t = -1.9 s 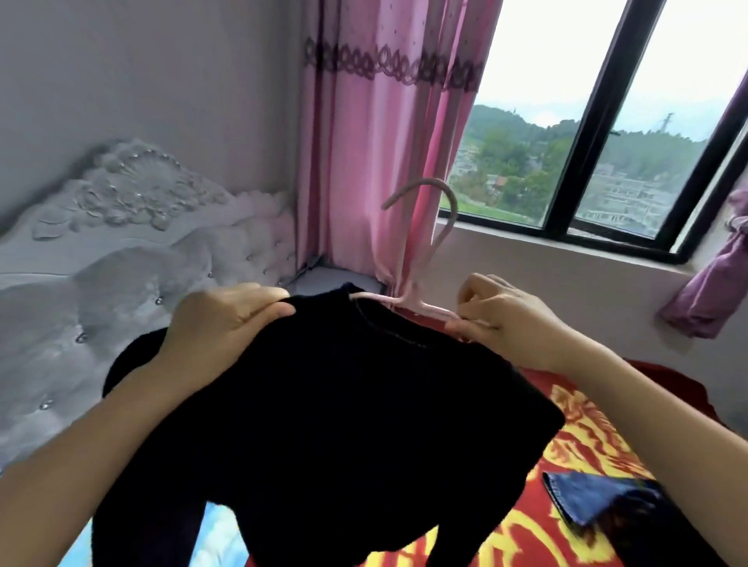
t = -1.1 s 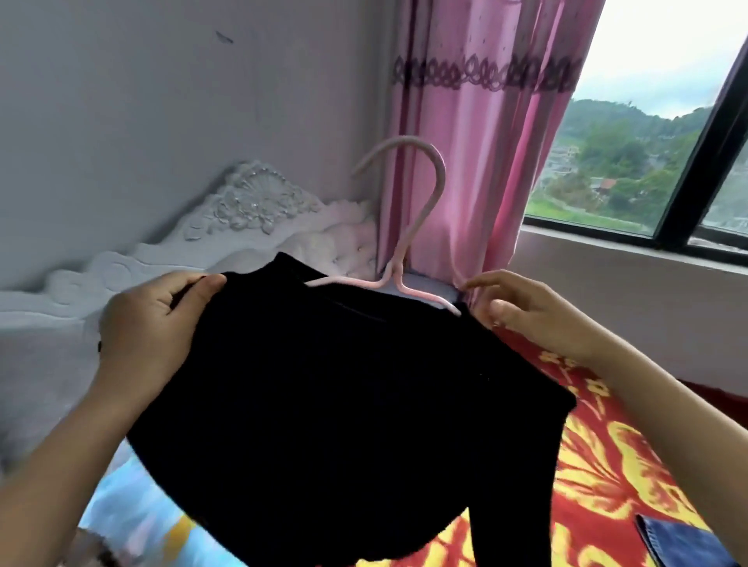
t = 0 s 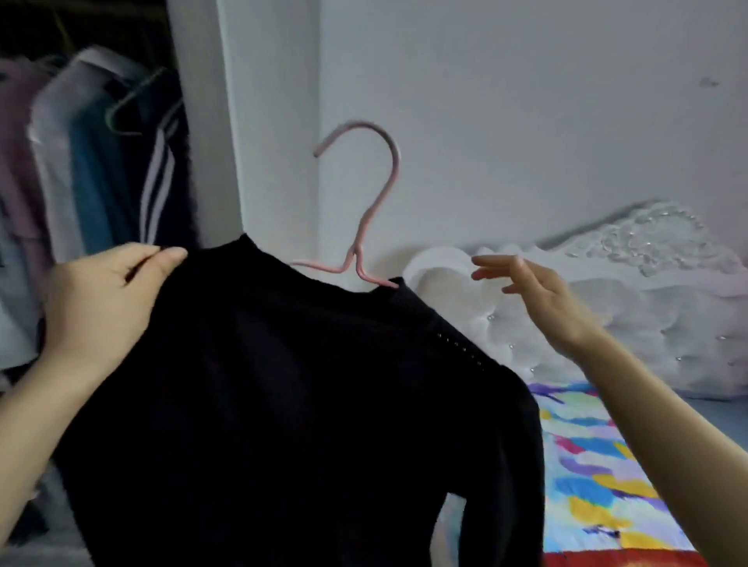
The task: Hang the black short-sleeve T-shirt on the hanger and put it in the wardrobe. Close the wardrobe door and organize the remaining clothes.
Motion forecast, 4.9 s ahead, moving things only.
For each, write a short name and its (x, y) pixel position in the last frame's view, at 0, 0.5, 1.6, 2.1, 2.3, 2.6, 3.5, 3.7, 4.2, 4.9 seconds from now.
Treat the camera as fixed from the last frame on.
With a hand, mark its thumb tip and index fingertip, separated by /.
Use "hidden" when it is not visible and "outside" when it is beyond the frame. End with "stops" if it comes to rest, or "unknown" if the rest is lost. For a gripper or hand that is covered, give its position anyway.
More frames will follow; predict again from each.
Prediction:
black T-shirt: (298, 427) outside outside outside outside outside outside outside outside outside
pink hanger: (355, 254) outside outside outside outside outside outside outside outside outside
left hand: (163, 240)/(163, 246) outside outside outside outside outside outside outside outside outside
right hand: (500, 252)/(468, 260) outside/(2, 313) outside unknown

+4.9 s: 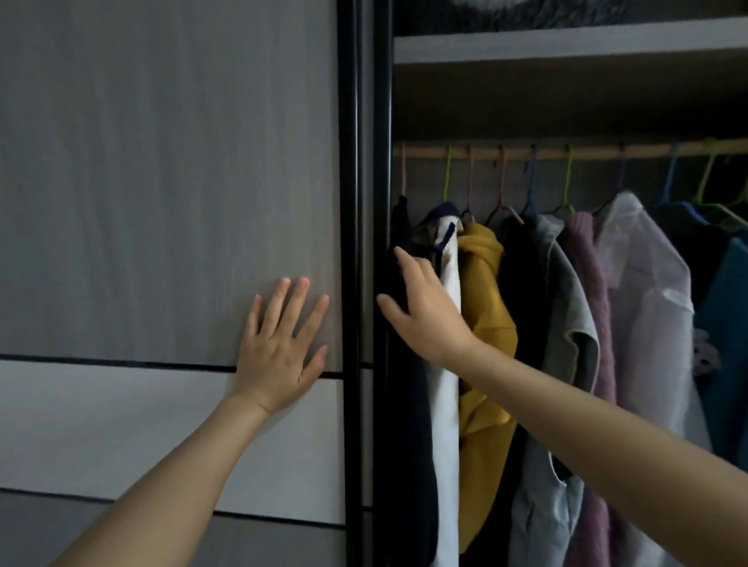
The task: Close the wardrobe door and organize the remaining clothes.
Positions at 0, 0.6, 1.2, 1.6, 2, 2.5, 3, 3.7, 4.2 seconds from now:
grey sliding wardrobe door with white stripe: (175, 292) (178, 285) (210, 270) (344, 256) (516, 280) (687, 300) outside (719, 389) (679, 411)
left hand: (323, 336)/(320, 286) (358, 340)/(328, 285) (420, 356)/(373, 293) (567, 371)/(501, 305) (644, 389)/(630, 335) (711, 435)/(708, 384) outside (730, 445)/outside (686, 442)/(705, 392)
right hand: (378, 292)/(393, 241) (378, 272)/(394, 235) (412, 261)/(419, 219) (531, 249)/(561, 194) outside outside outside outside outside

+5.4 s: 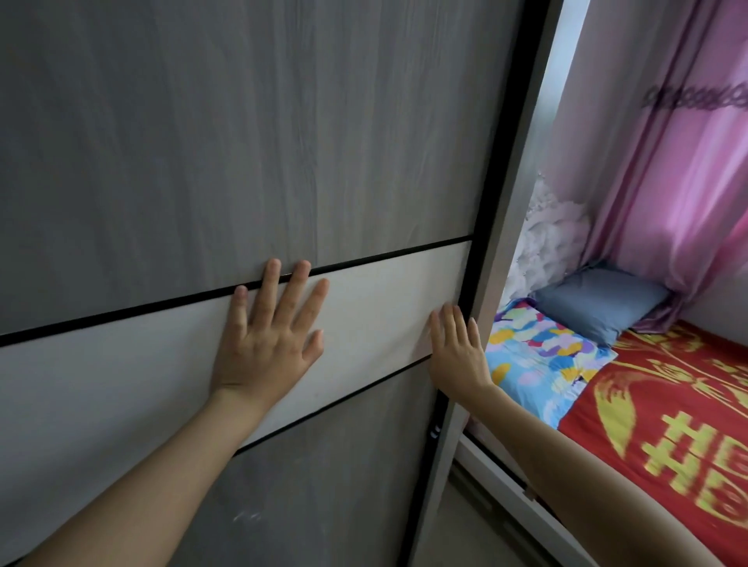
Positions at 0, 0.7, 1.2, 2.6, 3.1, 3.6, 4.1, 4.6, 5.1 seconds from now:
grey sliding wardrobe door with white stripe: (251, 292) (394, 328) stops
left hand: (319, 323)/(321, 272) (351, 345)/(364, 302) (636, 453)/(654, 409) unknown
right hand: (438, 348)/(437, 305) (463, 370)/(468, 320) outside unknown

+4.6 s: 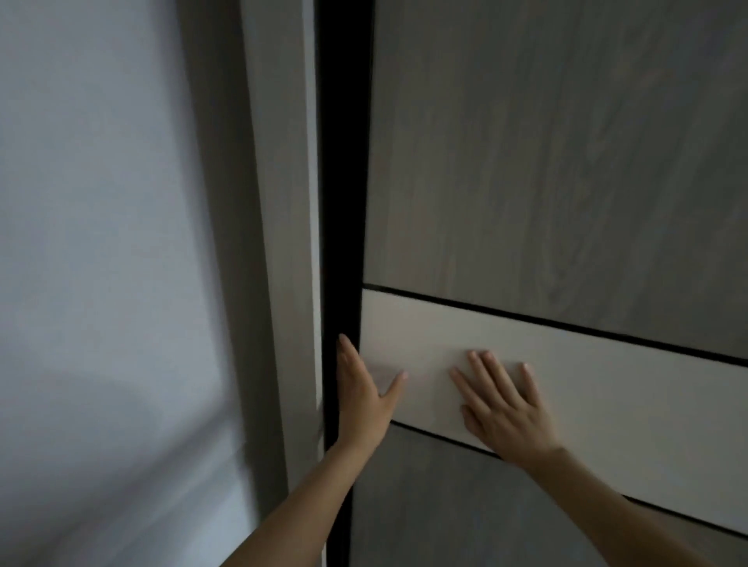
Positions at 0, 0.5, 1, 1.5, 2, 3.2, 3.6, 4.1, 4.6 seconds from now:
grey sliding wardrobe door with white stripe: (549, 310) (653, 346) outside outside outside hidden hidden hidden hidden
left hand: (404, 371)/(342, 331) (456, 382)/(397, 353) (661, 500)/(585, 400) outside outside unknown
right hand: (465, 391)/(454, 358) (521, 400)/(520, 370) (737, 487)/outside outside unknown

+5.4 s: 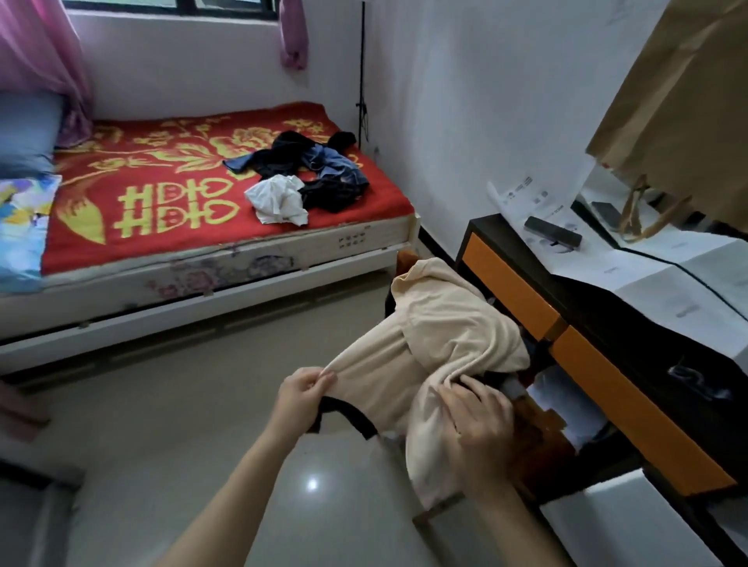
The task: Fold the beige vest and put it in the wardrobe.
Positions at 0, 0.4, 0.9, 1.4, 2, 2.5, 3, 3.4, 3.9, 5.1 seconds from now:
beige printed vest with dark trim: (427, 357) (384, 345) (101, 399) (109, 306) (117, 203) (114, 179) (128, 205) (130, 206) (135, 222) (85, 163)
left hand: (331, 372)/(334, 390) (267, 372)/(269, 394) outside outside (4, 176)/(8, 182) (37, 129)/(22, 136) (47, 211)/(28, 220) (54, 225)/(33, 236) (83, 248)/(66, 257) outside
right hand: (445, 393)/(442, 385) (369, 399)/(362, 402) (193, 323)/(185, 314) (192, 231)/(195, 228) (183, 155)/(184, 155) (147, 128)/(156, 124) (135, 187)/(140, 192) (112, 190)/(115, 194) (101, 215)/(89, 211) (98, 106)/(101, 108)

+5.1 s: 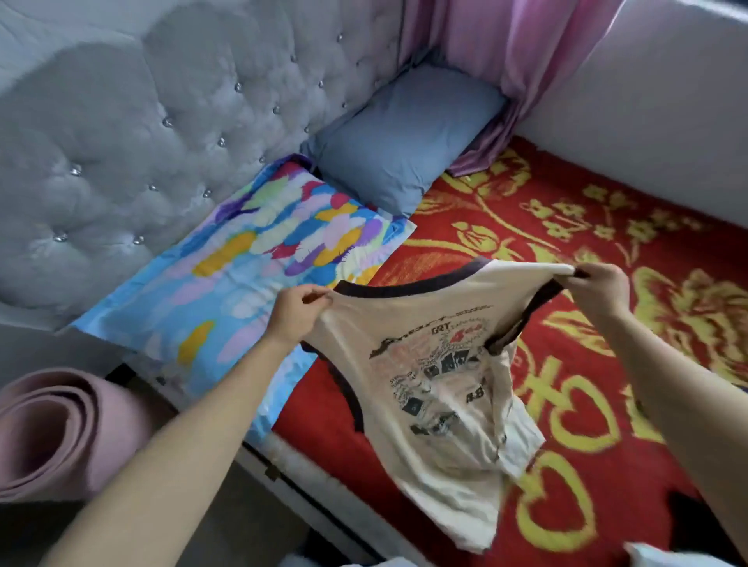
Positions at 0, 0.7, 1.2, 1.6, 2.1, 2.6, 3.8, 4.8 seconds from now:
beige printed vest with dark trim: (438, 380) (494, 310) (492, 385) (481, 428) (445, 363) (453, 349) (424, 391) (429, 405)
left hand: (325, 301)/(328, 294) (362, 55)/(364, 31) outside outside (439, 205)/(437, 205) (443, 205)/(441, 204) (310, 415)/(301, 430) (378, 365)/(364, 339)
right hand: (559, 276)/(561, 284) outside outside outside (630, 338)/(622, 336) (591, 306)/(583, 304) (507, 536)/(512, 534) (509, 411)/(520, 399)

